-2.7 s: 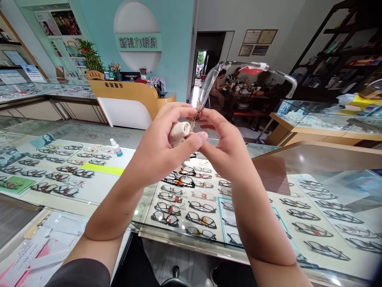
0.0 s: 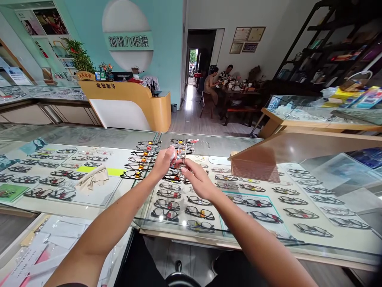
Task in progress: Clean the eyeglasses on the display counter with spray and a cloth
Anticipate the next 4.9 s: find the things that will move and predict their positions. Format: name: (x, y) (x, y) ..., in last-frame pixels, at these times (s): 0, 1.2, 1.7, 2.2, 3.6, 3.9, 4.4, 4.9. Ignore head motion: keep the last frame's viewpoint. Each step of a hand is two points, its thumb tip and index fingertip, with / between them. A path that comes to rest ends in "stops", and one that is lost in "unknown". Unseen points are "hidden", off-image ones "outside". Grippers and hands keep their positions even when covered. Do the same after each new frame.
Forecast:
clear-framed eyeglasses: (181, 155) (199, 150) (197, 149) (196, 150) (210, 141) (215, 140) (202, 145) (200, 146)
small spray bottle of blue liquid: (173, 155) (152, 141) (110, 145) hidden (111, 150) stops
beige cleaning cloth: (93, 179) (93, 179) (93, 179) (93, 179) (173, 156) (188, 158) (190, 163) (193, 167)
left hand: (174, 144)/(175, 160) (153, 130)/(156, 141) (119, 145)/(112, 142) (111, 139)/(94, 134) (170, 133)/(169, 141) (187, 137)/(183, 144) (191, 147)/(183, 152) (193, 149)/(185, 156)
right hand: (181, 167)/(174, 166) (195, 154)/(187, 153) (194, 155)/(187, 153) (193, 156)/(186, 154) (205, 147)/(197, 145) (210, 145)/(202, 143) (200, 150)/(190, 152) (198, 150)/(189, 150)

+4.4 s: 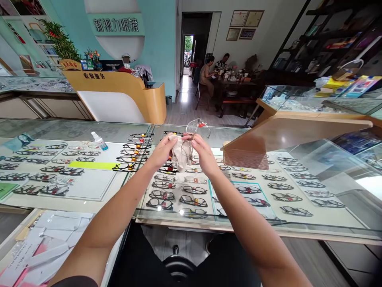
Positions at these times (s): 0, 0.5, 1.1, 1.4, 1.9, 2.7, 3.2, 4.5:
beige cleaning cloth: (181, 153) (183, 157) (183, 159) (183, 160) (186, 160) (187, 159) (186, 158) hidden
left hand: (181, 137)/(175, 143) (183, 139)/(177, 146) (187, 143)/(177, 145) (188, 146)/(187, 149) (192, 156)/(192, 147) (195, 159)/(191, 154) (196, 159)/(191, 151) unknown

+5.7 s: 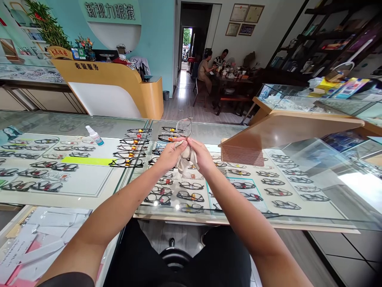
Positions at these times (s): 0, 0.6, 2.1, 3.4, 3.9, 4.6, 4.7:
clear-framed eyeglasses: (184, 132) (189, 134) (183, 140) stops
beige cleaning cloth: (187, 159) (178, 144) stops
left hand: (189, 141)/(186, 153) (174, 127)/(181, 133) (184, 141)/(183, 135) (177, 130)/(178, 138) (181, 137)/(179, 138) (187, 142)/(181, 139) (186, 142)/(180, 140)
right hand: (186, 137)/(177, 141) (192, 134)/(186, 142) (186, 140)/(182, 150) (181, 145)/(177, 157) stops

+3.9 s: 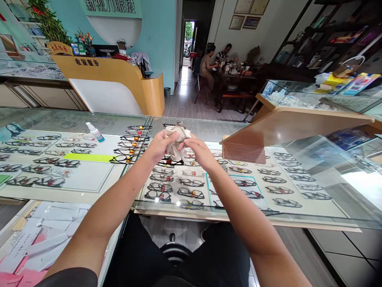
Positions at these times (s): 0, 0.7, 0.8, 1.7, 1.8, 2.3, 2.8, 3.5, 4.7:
clear-framed eyeglasses: (181, 139) (181, 138) (181, 138) (177, 137) (178, 137) (181, 136) (178, 138) (181, 137) (188, 129)
left hand: (181, 133)/(179, 135) (187, 139)/(181, 136) (187, 138)/(180, 136) (178, 127)/(176, 132) (177, 127)/(176, 132) (184, 139)/(180, 133) (186, 135)/(178, 135) (175, 127)/(178, 133) (162, 117)/(166, 125)
right hand: (183, 139)/(179, 151) (183, 139)/(179, 151) (182, 139)/(179, 151) (179, 142)/(175, 154) (179, 142)/(176, 154) (183, 138)/(180, 151) (178, 141)/(176, 154) (182, 137)/(178, 150) (192, 130)/(186, 143)

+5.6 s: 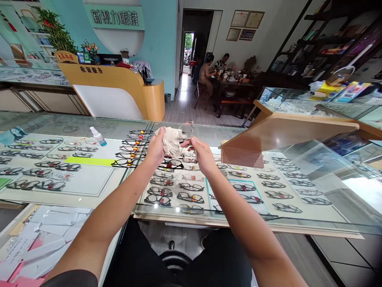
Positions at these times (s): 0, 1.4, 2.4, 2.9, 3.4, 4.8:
clear-framed eyeglasses: (187, 134) (191, 147) (190, 66) (196, 72) (191, 73) (192, 75)
beige cleaning cloth: (172, 142) (171, 146) (148, 96) (149, 95) stops
left hand: (165, 122)/(167, 129) (190, 152)/(179, 131) (183, 78)/(153, 50) (181, 84)/(157, 48) (182, 83)/(162, 53) (180, 78)/(160, 52)
right hand: (190, 137)/(183, 149) (205, 132)/(201, 140) (216, 87)/(242, 34) (217, 92)/(231, 61) (211, 93)/(220, 67) (210, 95)/(219, 70)

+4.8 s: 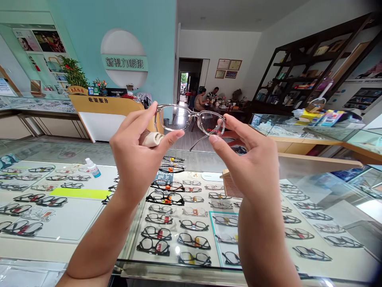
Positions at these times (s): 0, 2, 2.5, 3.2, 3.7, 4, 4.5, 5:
clear-framed eyeglasses: (192, 120) (194, 120) (195, 120) (196, 118) (197, 120) (199, 123) stops
beige cleaning cloth: (152, 140) hidden (155, 140) (160, 140) stops
right hand: (210, 137)/(216, 115) (213, 135)/(220, 110) (211, 137)/(222, 108) (210, 136)/(233, 98) (231, 128)/(232, 99) (242, 123)/(231, 102) (243, 122)/(233, 103) (247, 123)/(235, 109)

